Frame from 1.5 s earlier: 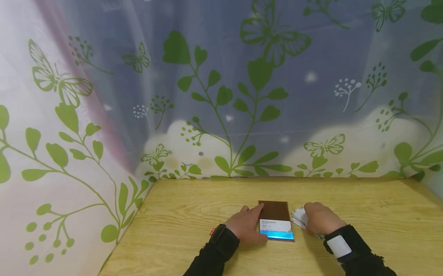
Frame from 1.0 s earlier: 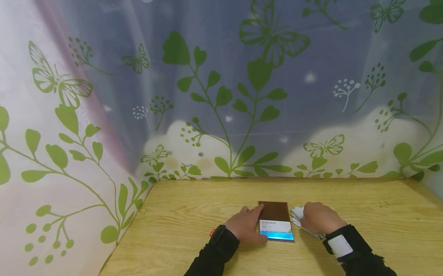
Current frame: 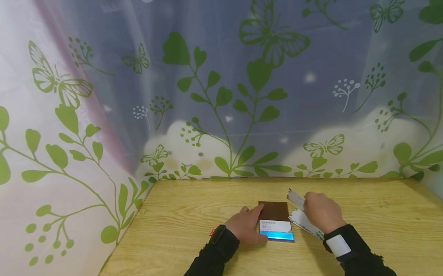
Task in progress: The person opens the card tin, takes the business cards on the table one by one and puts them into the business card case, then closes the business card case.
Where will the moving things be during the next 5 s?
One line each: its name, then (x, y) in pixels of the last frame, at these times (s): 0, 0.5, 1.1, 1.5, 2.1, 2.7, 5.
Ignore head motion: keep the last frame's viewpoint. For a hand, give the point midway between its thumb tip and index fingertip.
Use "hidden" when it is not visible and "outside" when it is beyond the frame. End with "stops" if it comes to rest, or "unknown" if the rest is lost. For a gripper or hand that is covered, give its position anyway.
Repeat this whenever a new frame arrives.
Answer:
white floral business card: (297, 199) (285, 200) (275, 219) (275, 221) (275, 223) (275, 225) (276, 227)
right hand: (303, 201) (289, 196) (279, 212) (279, 215) (277, 219) (277, 220) unknown

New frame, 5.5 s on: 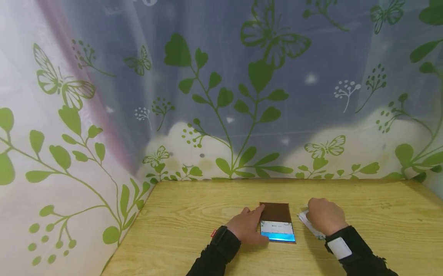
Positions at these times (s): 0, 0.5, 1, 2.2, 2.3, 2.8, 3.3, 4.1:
white floral business card: (306, 212) (304, 211) (293, 201) (278, 211) (277, 214) (277, 220) (277, 225) (276, 227)
right hand: (306, 211) (305, 210) (296, 201) (280, 205) (279, 207) (278, 213) (278, 218) (279, 222)

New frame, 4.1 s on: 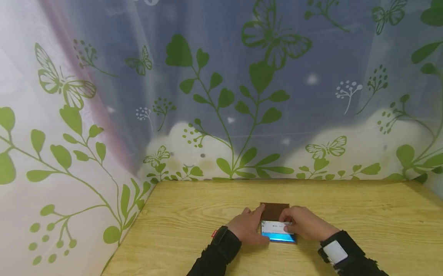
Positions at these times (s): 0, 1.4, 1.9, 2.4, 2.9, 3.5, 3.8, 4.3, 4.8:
white leaf-bordered business card: hidden (303, 217) (303, 208) (299, 211) (291, 203) (277, 215) (277, 221) stops
right hand: (279, 222) (305, 221) (303, 212) (298, 212) (291, 201) (278, 210) (276, 214) (276, 218) (275, 222)

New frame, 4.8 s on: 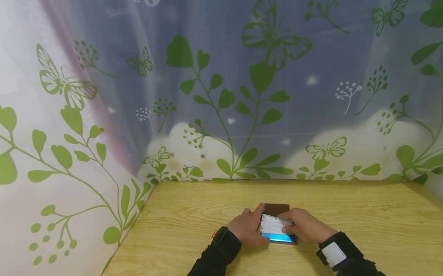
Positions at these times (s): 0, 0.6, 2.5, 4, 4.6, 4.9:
white leaf-bordered business card: hidden hidden (300, 218) (276, 206) (278, 215) (277, 222)
right hand: (275, 223) (278, 218) (306, 223) (283, 203) (283, 208) (281, 213)

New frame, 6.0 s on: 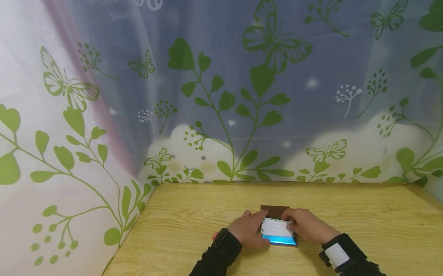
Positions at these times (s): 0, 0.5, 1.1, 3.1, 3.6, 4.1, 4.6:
white business card: hidden hidden hidden (302, 223) (301, 211) (293, 205) (284, 205)
right hand: (281, 220) (282, 220) (281, 221) (302, 225) (302, 214) (297, 199) (288, 201)

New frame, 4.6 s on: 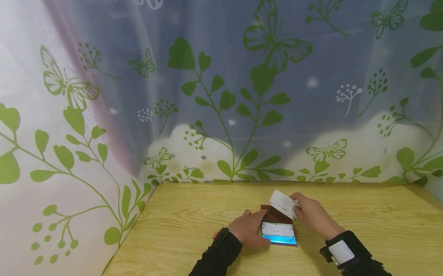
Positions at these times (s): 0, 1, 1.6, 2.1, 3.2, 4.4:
white business card: (284, 205) (278, 226) (278, 227) stops
right hand: (288, 201) (280, 218) (277, 221) (278, 225) (275, 216) (277, 205)

